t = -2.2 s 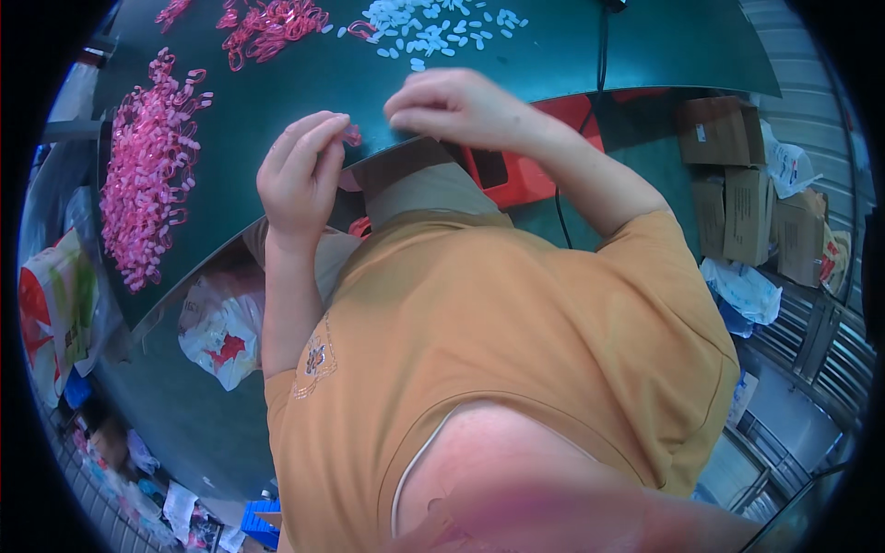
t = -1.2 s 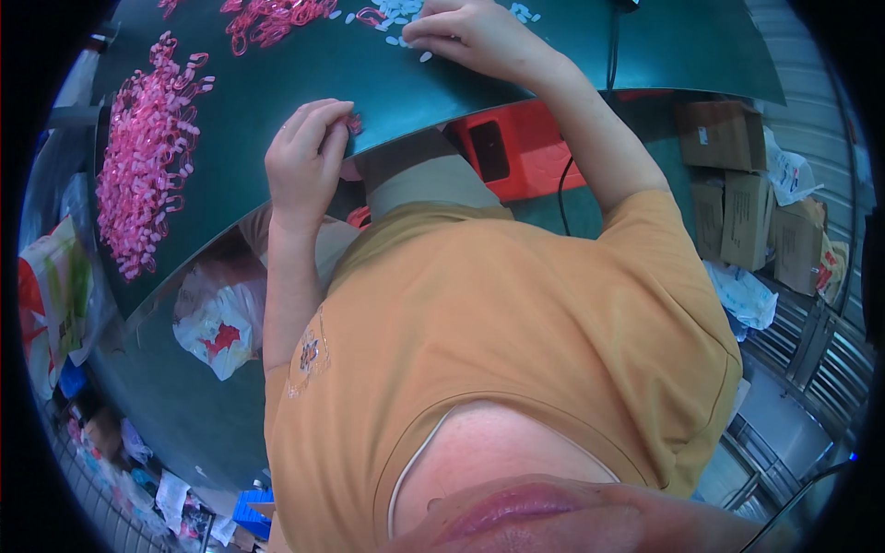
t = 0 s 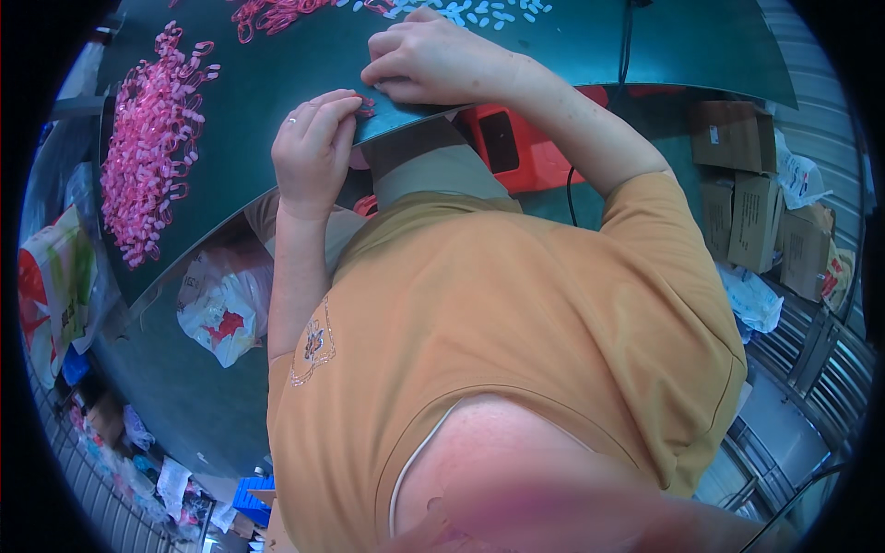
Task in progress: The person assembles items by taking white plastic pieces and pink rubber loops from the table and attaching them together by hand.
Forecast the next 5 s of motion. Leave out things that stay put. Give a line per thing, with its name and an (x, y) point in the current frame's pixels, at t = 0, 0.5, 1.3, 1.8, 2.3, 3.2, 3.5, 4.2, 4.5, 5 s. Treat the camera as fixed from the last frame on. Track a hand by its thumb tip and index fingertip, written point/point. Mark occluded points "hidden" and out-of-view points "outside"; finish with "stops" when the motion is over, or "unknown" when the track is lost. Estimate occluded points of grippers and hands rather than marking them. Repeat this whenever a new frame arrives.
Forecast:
right hand: (385, 86)/(373, 84) (381, 86)/(370, 82) (373, 81)/(367, 75) (374, 90)/(369, 83) (376, 89)/(375, 84) (379, 98)/(380, 93) (378, 101)/(380, 93) (384, 96)/(382, 89) (382, 102)/(385, 95) (380, 105)/(382, 101)

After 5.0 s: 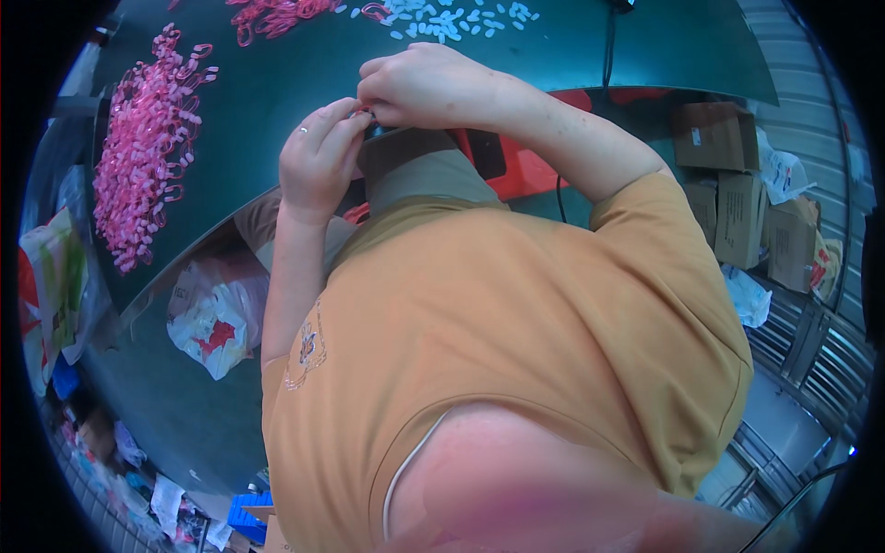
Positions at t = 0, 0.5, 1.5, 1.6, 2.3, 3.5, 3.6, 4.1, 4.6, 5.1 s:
pink rubber loop: (368, 116) (373, 115) (368, 117) (368, 117) (357, 114) (326, 110) (255, 105) hidden hidden hidden
pink rubber loop: (373, 11) (373, 11) (373, 11) (373, 11) (373, 11) (373, 11) (373, 11) (346, 40) (368, 109) (372, 107)
white plastic piece: (396, 35) (387, 58) (368, 113) (367, 113) hidden (328, 105) (257, 104) hidden hidden hidden
left hand: (360, 127)/(363, 116) (363, 120)/(363, 113) (360, 122)/(359, 118) (360, 123)/(358, 119) (358, 126)/(354, 124) (311, 116)/(309, 112) (249, 110)/(245, 105) (274, 101)/(270, 77) (355, 113)/(360, 98) (352, 107)/(357, 93)
right hand: (375, 109)/(377, 105) (396, 74)/(384, 68) (381, 112)/(370, 106) (380, 114)/(369, 108) (387, 122)/(377, 117) (377, 93)/(364, 82) (374, 46)/(371, 35) (357, 55)/(353, 38) (391, 115)/(387, 99) (430, 57)/(436, 54)

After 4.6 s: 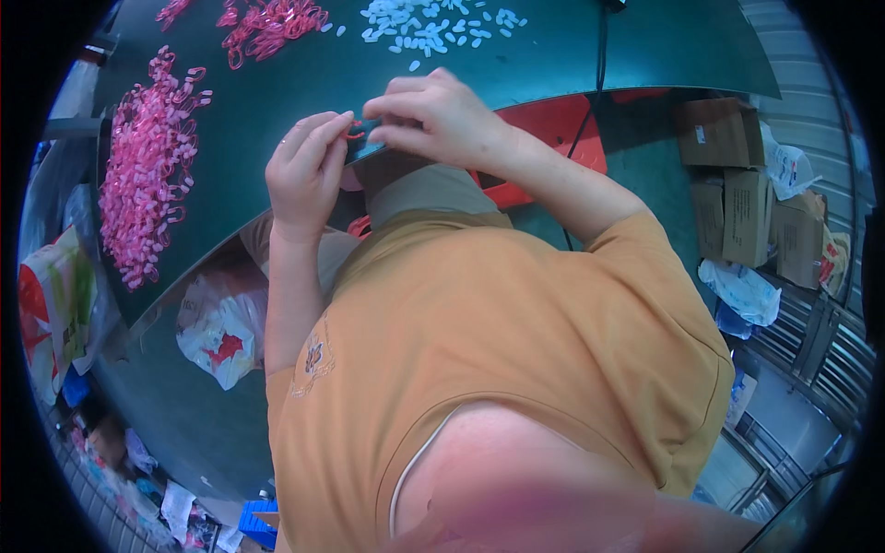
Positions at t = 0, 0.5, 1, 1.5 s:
white plastic piece: (413, 65) (413, 67) (392, 90) (387, 94)
right hand: (380, 133)/(376, 118) (418, 71)/(425, 67) (402, 90)/(394, 88) (400, 93)/(388, 90)

